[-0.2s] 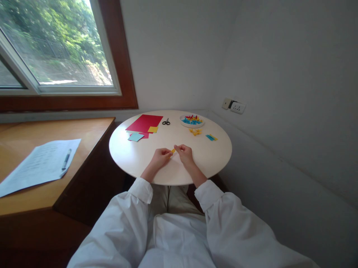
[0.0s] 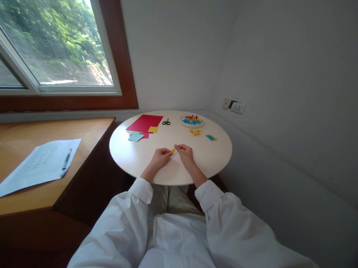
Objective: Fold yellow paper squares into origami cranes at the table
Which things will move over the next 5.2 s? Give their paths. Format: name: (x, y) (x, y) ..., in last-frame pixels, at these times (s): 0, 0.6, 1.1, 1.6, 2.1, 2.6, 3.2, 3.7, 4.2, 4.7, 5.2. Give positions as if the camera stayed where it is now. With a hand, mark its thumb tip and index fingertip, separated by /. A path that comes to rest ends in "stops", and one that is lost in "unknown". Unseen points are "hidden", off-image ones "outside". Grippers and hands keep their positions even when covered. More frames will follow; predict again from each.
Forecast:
left hand: (174, 153)/(173, 156) (173, 152)/(172, 155) (174, 152)/(172, 154) (173, 151)/(172, 154) (174, 152)/(172, 154) (171, 148)/(170, 150) (171, 150)/(171, 151) (169, 150)/(166, 145) (169, 149)/(169, 148) stops
right hand: (175, 145)/(175, 149) (184, 140)/(178, 142) (185, 140)/(177, 143) (179, 143)/(175, 144) (175, 146)/(175, 147) (172, 148)/(173, 149) (170, 151)/(171, 152) (171, 150)/(171, 148) (169, 153)/(169, 150) (168, 154)/(169, 152) (170, 150)/(171, 150)

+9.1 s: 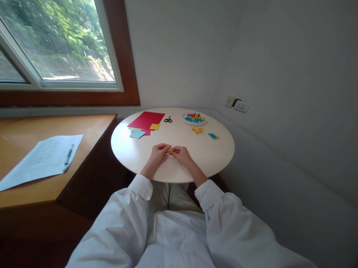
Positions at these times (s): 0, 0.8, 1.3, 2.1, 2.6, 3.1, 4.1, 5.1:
right hand: (168, 152)/(169, 153) (170, 147)/(172, 149) (173, 146)/(174, 147) (173, 147)/(171, 146) (172, 147)/(171, 147) (172, 147)/(172, 148) (171, 149)/(174, 149) (170, 149)/(171, 150)

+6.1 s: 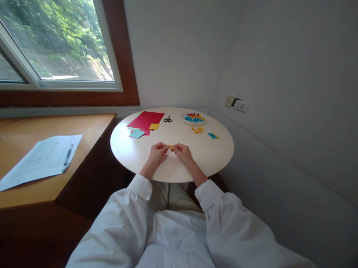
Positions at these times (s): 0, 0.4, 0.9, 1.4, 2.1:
left hand: (170, 147)/(167, 149) (171, 148)/(170, 145) (171, 147)/(170, 145) (171, 147)/(169, 141) (171, 148)/(169, 142)

